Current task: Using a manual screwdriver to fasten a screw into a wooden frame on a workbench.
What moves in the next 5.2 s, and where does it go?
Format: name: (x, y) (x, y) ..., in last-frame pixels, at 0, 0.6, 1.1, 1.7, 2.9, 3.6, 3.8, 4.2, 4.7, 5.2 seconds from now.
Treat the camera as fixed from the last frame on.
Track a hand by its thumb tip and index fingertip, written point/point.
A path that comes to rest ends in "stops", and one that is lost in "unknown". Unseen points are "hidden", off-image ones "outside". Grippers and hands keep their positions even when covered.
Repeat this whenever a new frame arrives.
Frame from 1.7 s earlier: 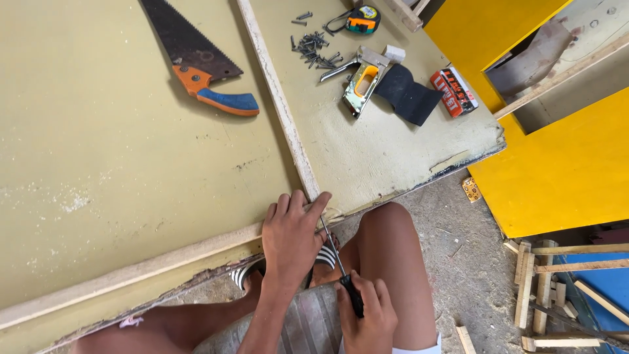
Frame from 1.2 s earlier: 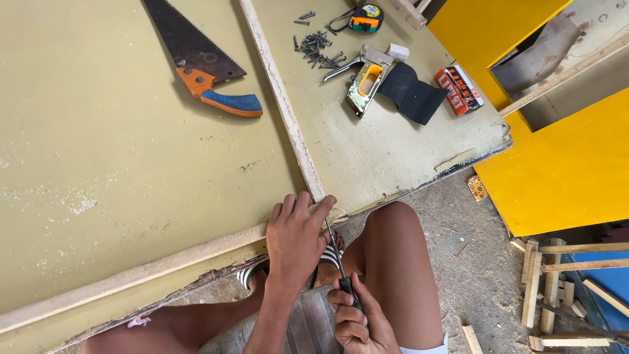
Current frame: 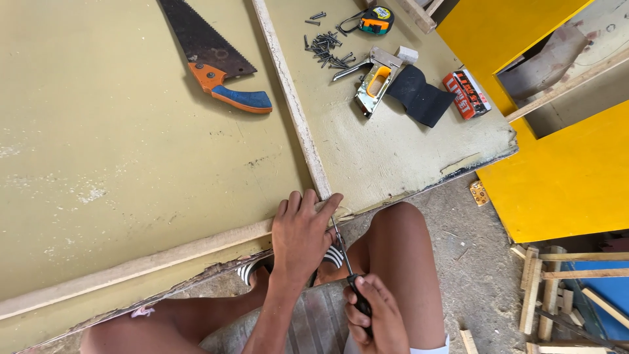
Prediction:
right hand: (359, 279)/(366, 293) (350, 286)/(360, 289) (353, 277)/(344, 293) (347, 288)/(347, 285) (347, 285)/(343, 293) (354, 278)/(353, 289) (362, 274)/(358, 289) (360, 264)/(344, 279) (349, 283)/(348, 290) (360, 264)/(340, 276)

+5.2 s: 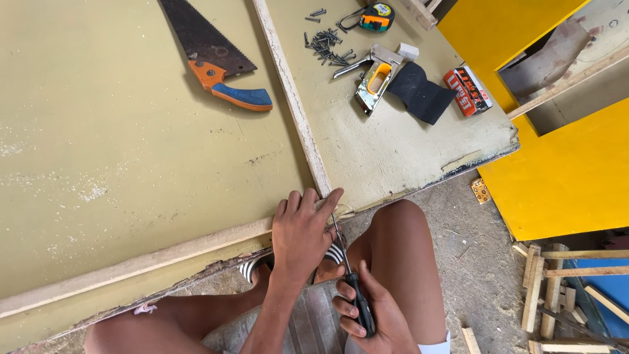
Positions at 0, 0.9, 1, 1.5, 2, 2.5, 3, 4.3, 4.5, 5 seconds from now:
left hand: (327, 225)/(338, 192) (332, 233)/(346, 204) (334, 235)/(340, 221) (323, 234)/(338, 225) (325, 233)/(342, 225) (318, 234)/(339, 225) (314, 231)/(337, 223) (313, 240)/(338, 225) (318, 243)/(343, 226) (312, 236)/(337, 224)
right hand: (361, 261)/(342, 273) (362, 268)/(348, 276) (365, 268)/(350, 279) (349, 299)/(362, 281) (355, 300)/(360, 295) (369, 278)/(355, 290) (359, 295)/(366, 289) (361, 283)/(366, 295) (362, 282)/(352, 285) (351, 287)/(360, 282)

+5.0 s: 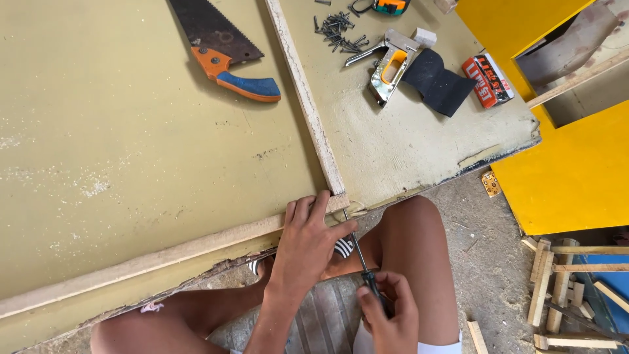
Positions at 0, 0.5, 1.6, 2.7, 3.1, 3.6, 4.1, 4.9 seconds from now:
black-handled screwdriver: (368, 275) (364, 276) (361, 277) (368, 273) (370, 275) (362, 273) (368, 276) (361, 287)
small metal screw: (346, 213) (345, 210) (347, 213) (344, 217) (345, 222) (346, 223) (348, 224) (347, 246)
left hand: (323, 236)/(350, 224) (330, 240)/(355, 225) (326, 237)/(356, 224) (329, 233)/(349, 223) (326, 235)/(351, 224) (332, 225)/(356, 205) (337, 232)/(336, 213) (306, 245)/(303, 231)
right hand: (362, 288)/(372, 283) (375, 276)/(377, 297) (376, 273)/(359, 275) (379, 272)/(375, 280) (365, 284)/(373, 278) (369, 275)/(361, 274) (386, 274)/(373, 278) (365, 311)/(366, 290)

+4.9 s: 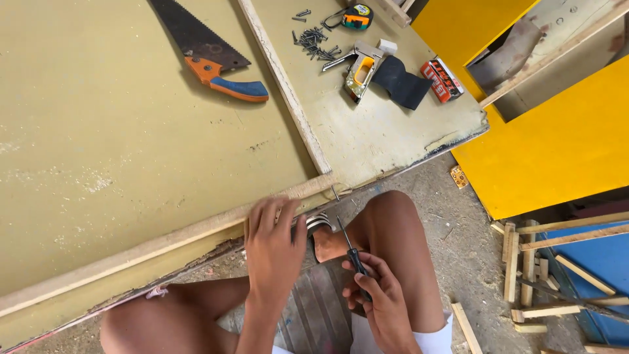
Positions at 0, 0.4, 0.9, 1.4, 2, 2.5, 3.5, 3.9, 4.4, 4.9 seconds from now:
black-handled screwdriver: (353, 255) (358, 284) (366, 267) (362, 262) (354, 259) stops
frame of pale wooden strips: (320, 161) (320, 162) (324, 175) (321, 169) stops
left hand: (303, 215)/(299, 202) (297, 202)/(296, 186) (304, 217)/(298, 208) (329, 244)/(333, 232) (343, 236)/(345, 223) (343, 233)/(348, 234) (352, 238)/(360, 235) (354, 241)/(364, 249) (361, 238)/(363, 249) (354, 240)/(362, 243)
right hand: (358, 274)/(357, 258) (361, 301)/(362, 285) (373, 283)/(368, 270) (367, 278)/(365, 261) (357, 274)/(355, 258) (353, 274)/(348, 283) (373, 269)/(357, 279) (367, 276)/(352, 280) (357, 281)/(358, 268) (361, 275)/(352, 271)

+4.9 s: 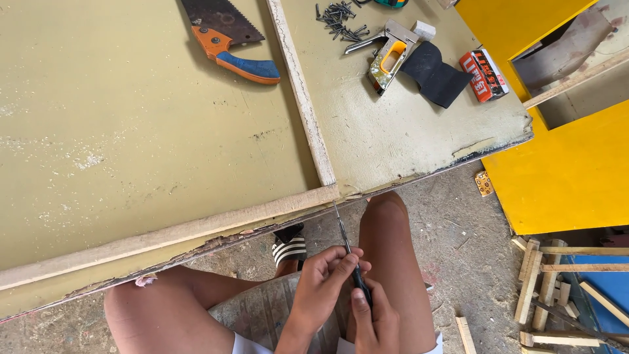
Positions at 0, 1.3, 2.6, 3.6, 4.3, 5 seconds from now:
black-handled screwdriver: (355, 269) (352, 272) (355, 265) (354, 255) (356, 256) (354, 263)
small metal screw: (337, 209) (337, 202) (336, 202) (334, 196) (335, 200) (334, 203)
left hand: (355, 256)/(364, 259) (360, 257)/(354, 261) (349, 258)/(370, 251) (321, 208)/(323, 203) (310, 186)/(315, 183) (311, 194)/(315, 184)
right hand: (359, 292)/(350, 283) (349, 299)/(351, 294) (360, 293)/(355, 298) (358, 280)/(356, 284) (371, 273)/(363, 293) (356, 281)/(354, 284)

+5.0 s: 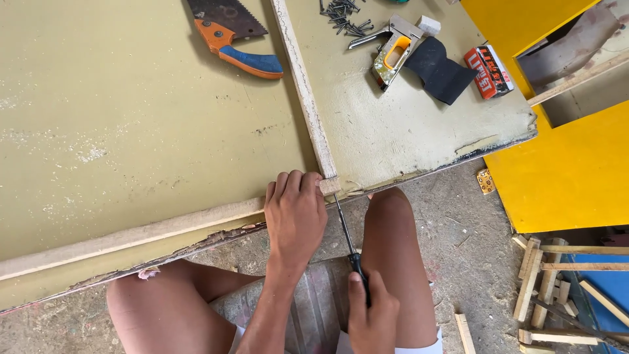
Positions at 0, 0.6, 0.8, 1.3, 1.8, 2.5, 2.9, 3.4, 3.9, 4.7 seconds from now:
black-handled screwdriver: (355, 260) (356, 261) (352, 261) (355, 260) (357, 262) (356, 257) (359, 258) (353, 260) (352, 260) (342, 263)
left hand: (313, 190)/(318, 180) (314, 190)/(320, 183) (315, 189)/(319, 181) (315, 188)/(320, 181) (315, 193)/(322, 184) (313, 194)/(321, 185) (313, 195)/(321, 185) (312, 197)/(320, 182) (325, 207)/(322, 185) (331, 201)/(321, 183)
right hand: (357, 277)/(354, 280) (352, 278)/(358, 273) (353, 274)/(358, 295) (350, 268)/(354, 282) (366, 258)/(366, 279) (367, 255)/(360, 273) (351, 261)/(361, 278) (361, 248)/(355, 270) (357, 265)/(359, 262) (335, 273)/(343, 267)

